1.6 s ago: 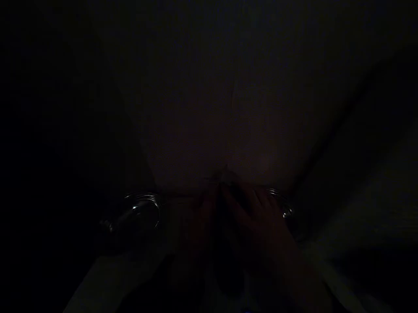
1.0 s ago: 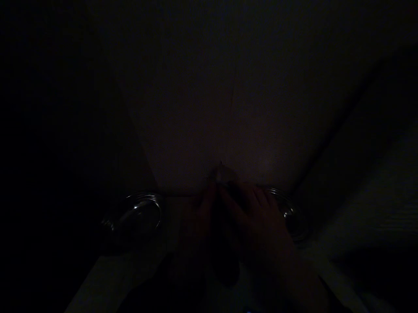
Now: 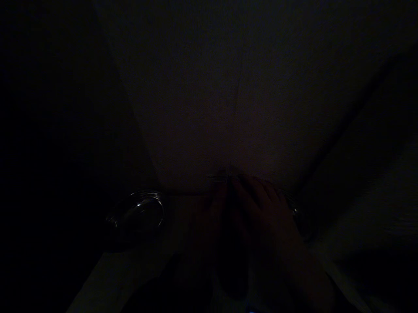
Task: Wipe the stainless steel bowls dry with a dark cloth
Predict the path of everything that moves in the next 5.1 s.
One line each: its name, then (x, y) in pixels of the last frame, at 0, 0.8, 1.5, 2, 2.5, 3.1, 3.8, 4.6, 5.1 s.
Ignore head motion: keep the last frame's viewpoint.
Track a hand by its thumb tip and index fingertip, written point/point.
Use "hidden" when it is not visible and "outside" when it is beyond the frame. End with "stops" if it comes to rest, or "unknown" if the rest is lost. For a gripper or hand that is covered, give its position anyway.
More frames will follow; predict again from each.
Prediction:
stainless steel bowl: (225, 193) (225, 193) (228, 198) (227, 199) (225, 198) (230, 196) (226, 195) (222, 183) (226, 179)
dark cloth: (233, 239) (234, 236) (239, 243) (237, 244) (236, 240) (236, 241) (239, 240) (227, 232) (230, 228)
left hand: (224, 183)/(230, 192) (223, 185)/(230, 192) (228, 190)/(232, 197) (226, 189)/(230, 197) (224, 188)/(228, 194) (228, 189)/(232, 197) (223, 185)/(228, 190) (212, 178)/(218, 185) (215, 181)/(220, 185)
right hand: (235, 206)/(229, 180) (235, 211)/(226, 188) (240, 204)/(232, 185) (239, 208)/(231, 186) (235, 213)/(227, 190) (240, 205)/(234, 184) (234, 207)/(230, 182) (232, 212)/(221, 188) (236, 208)/(226, 183)

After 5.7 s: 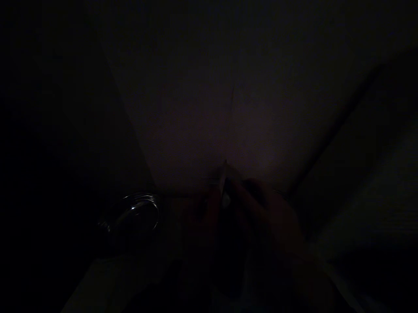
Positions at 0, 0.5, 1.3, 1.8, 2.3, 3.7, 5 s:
left hand: (217, 187)/(222, 191) (217, 190)/(222, 197) (219, 192)/(225, 201) (217, 191)/(222, 195) (215, 191)/(223, 197) stops
right hand: (239, 205)/(230, 182) (245, 206)/(233, 187) (244, 203)/(235, 186) (238, 209)/(228, 187) (234, 212)/(224, 190) (231, 213)/(222, 197) (236, 207)/(229, 187)

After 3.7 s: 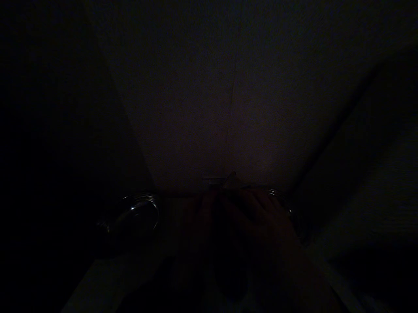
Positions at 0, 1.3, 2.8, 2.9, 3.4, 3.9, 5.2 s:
dark cloth: (231, 242) (233, 242) (238, 237) (241, 239) (236, 240) (242, 242) (230, 237)
left hand: (213, 190)/(221, 196) (216, 192)/(223, 198) (215, 192)/(218, 189) (213, 187)/(219, 190) (222, 189)/(227, 190) (214, 189)/(222, 196) (221, 191)/(225, 194)
right hand: (230, 214)/(221, 197) (235, 207)/(228, 187) (228, 219)/(216, 194) (227, 219)/(214, 197) (232, 211)/(223, 191) (229, 218)/(216, 200) (235, 205)/(228, 183)

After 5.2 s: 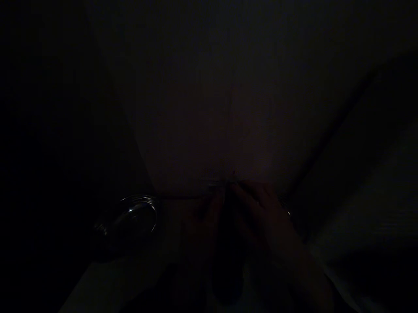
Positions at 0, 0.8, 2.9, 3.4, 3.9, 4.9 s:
stainless steel bowl: (225, 200) (228, 202) (217, 194) (216, 191) stops
dark cloth: (231, 241) (233, 243) (241, 236) (237, 236) (229, 230) (227, 227)
left hand: (221, 193)/(225, 197) (220, 197)/(225, 203) (201, 181)/(211, 186) (204, 194)/(206, 193) (204, 184)/(211, 186) unknown
right hand: (235, 208)/(228, 186) (239, 197)/(234, 181) (244, 197)/(235, 179) (247, 195)/(239, 183) (233, 212)/(225, 186) (229, 219)/(221, 197)

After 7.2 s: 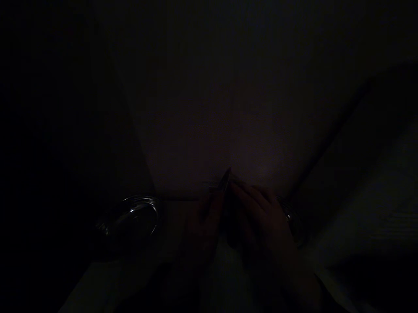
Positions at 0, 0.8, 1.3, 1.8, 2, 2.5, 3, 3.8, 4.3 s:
stainless steel bowl: (222, 198) (220, 206) (226, 215) (231, 216) (223, 211) (223, 207) (221, 204) (224, 199) (224, 200)
dark cloth: (234, 219) (232, 220) (243, 222) (250, 225) (239, 221) (235, 222) (237, 217) (239, 214) (243, 215)
left hand: (222, 190)/(229, 195) (218, 191)/(224, 197) (224, 192)/(229, 203) (225, 195)/(230, 204) (220, 191)/(226, 200) (221, 191)/(225, 201) (216, 188)/(221, 191) (214, 186)/(220, 192) (213, 184)/(217, 196)
right hand: (240, 205)/(230, 183) (232, 216)/(221, 195) (240, 204)/(228, 189) (244, 195)/(235, 186) (236, 211)/(223, 194) (234, 215)/(221, 199) (236, 214)/(223, 195) (235, 208)/(225, 189) (240, 203)/(231, 186)

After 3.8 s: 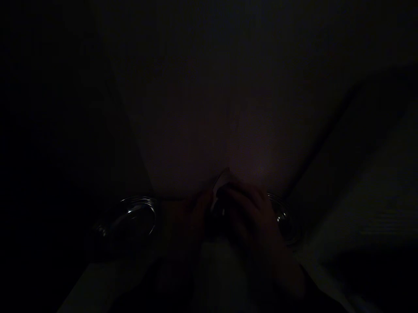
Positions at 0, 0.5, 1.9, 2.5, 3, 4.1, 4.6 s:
stainless steel bowl: (219, 200) (220, 201) (219, 199) (222, 208) (218, 203) (216, 213) (218, 210)
dark cloth: (233, 214) (237, 215) (226, 218) (237, 225) (224, 221) (229, 224) (231, 224)
left hand: (209, 187)/(215, 192) (209, 185)/(213, 197) (211, 190)/(216, 203) (213, 191)/(219, 205) stops
right hand: (229, 208)/(220, 190) (235, 204)/(226, 187) (228, 215)/(218, 201) (234, 208)/(227, 194) (229, 214)/(220, 200) (227, 214)/(217, 203) (229, 212)/(221, 203)

